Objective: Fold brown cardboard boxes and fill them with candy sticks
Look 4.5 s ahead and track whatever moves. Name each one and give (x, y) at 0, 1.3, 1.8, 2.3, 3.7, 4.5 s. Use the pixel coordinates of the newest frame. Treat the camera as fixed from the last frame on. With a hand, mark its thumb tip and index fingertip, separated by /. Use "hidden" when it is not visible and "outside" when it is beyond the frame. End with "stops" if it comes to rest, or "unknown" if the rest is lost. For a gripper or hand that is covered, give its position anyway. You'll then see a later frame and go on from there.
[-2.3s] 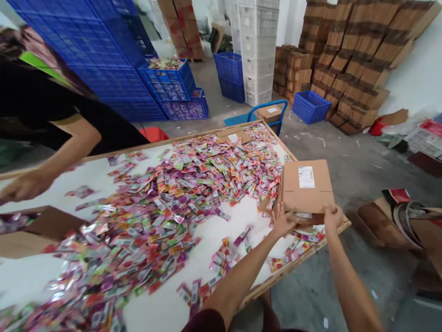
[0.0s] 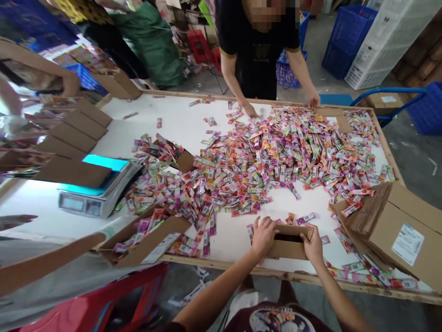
brown cardboard box: (288, 243) (224, 230) (228, 223) (240, 217) (147, 242) (144, 237)
bunch of candy sticks: hidden (247, 194) (243, 193) (239, 210) (130, 242) (115, 239)
left hand: (278, 235)/(282, 227) (211, 235)/(210, 234) (224, 229)/(224, 228) (235, 224)/(231, 209) (116, 268)/(119, 266) (98, 259)/(107, 246)
right hand: (301, 233)/(305, 227) (258, 191)/(258, 190) (244, 195)/(246, 186) (250, 219)/(242, 214) (264, 256)/(264, 231) (131, 229)/(129, 227)

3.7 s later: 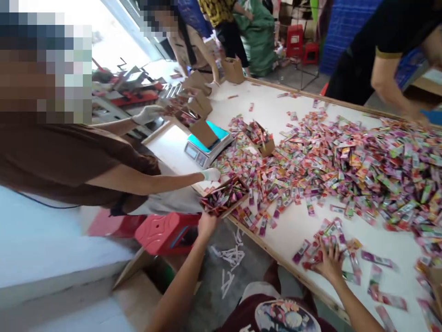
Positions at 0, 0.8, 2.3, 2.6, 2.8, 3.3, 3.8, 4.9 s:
brown cardboard box: (225, 198) (220, 194) (192, 129) stops
brown cardboard box: hidden hidden hidden hidden outside outside (411, 285) (360, 259)
left hand: (215, 210)/(215, 209) (211, 199)/(214, 192) unknown
right hand: (312, 265)/(318, 241) (232, 188)/(230, 185) unknown

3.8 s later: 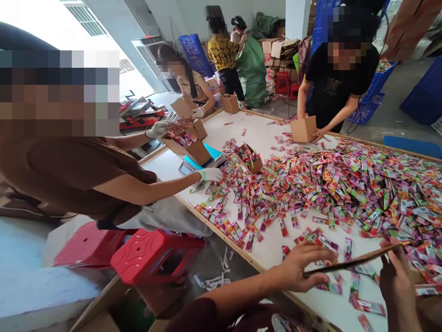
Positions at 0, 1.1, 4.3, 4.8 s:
brown cardboard box: (356, 261) (327, 256) (250, 215) (251, 203)
left hand: (337, 291)/(343, 263) (314, 251)/(311, 237) (245, 220)/(249, 221) (252, 213)/(245, 198)
right hand: (384, 258)/(381, 245) (349, 266)/(354, 264) (272, 203)/(276, 200) unknown

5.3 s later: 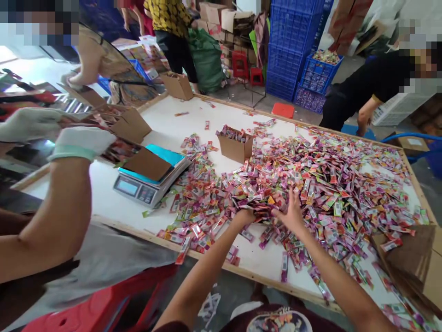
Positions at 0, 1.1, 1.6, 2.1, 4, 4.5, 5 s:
brown cardboard box: (262, 208) (256, 209) (250, 209) (209, 221) (142, 155) stops
brown cardboard box: hidden hidden hidden hidden outside (441, 286) (321, 257)
bunch of candy sticks: (262, 198) (259, 200) (248, 201) (208, 216) hidden hidden hidden
right hand: (275, 205)/(285, 188) (299, 190)/(296, 194) (252, 197)/(255, 202) (291, 186)/(298, 184) unknown

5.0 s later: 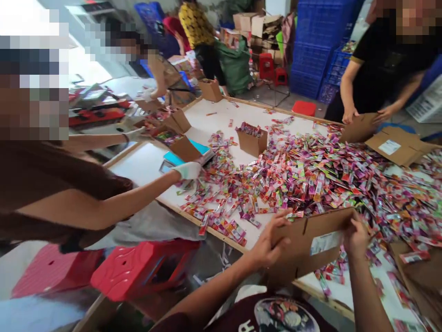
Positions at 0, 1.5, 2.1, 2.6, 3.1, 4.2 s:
brown cardboard box: (311, 244) (277, 234) (282, 235) (279, 243) (277, 247) (239, 216)
left hand: (292, 249)/(298, 232) (256, 205)/(256, 205) (266, 212)/(269, 214) (263, 241)/(268, 237) (262, 242)/(264, 235) (231, 217)/(226, 212)
right hand: (355, 213)/(352, 207) (294, 254)/(308, 233) (287, 261)/(296, 239) (297, 245)/(307, 238) (290, 245)/(294, 235) (268, 220)/(267, 211)

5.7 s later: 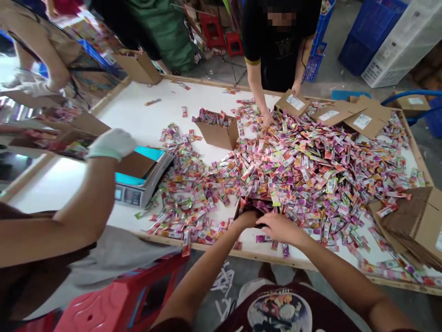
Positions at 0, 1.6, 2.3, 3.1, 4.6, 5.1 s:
brown cardboard box: (259, 212) hidden (280, 233) (196, 262) (320, 233) (320, 233)
brown cardboard box: (430, 224) (430, 224) (430, 224) (430, 224) (430, 224) outside
left hand: (264, 217)/(266, 219) (229, 182)/(224, 178) (281, 242)/(284, 225) (178, 251)/(182, 249) (317, 236)/(318, 228) (432, 254)/(426, 232)

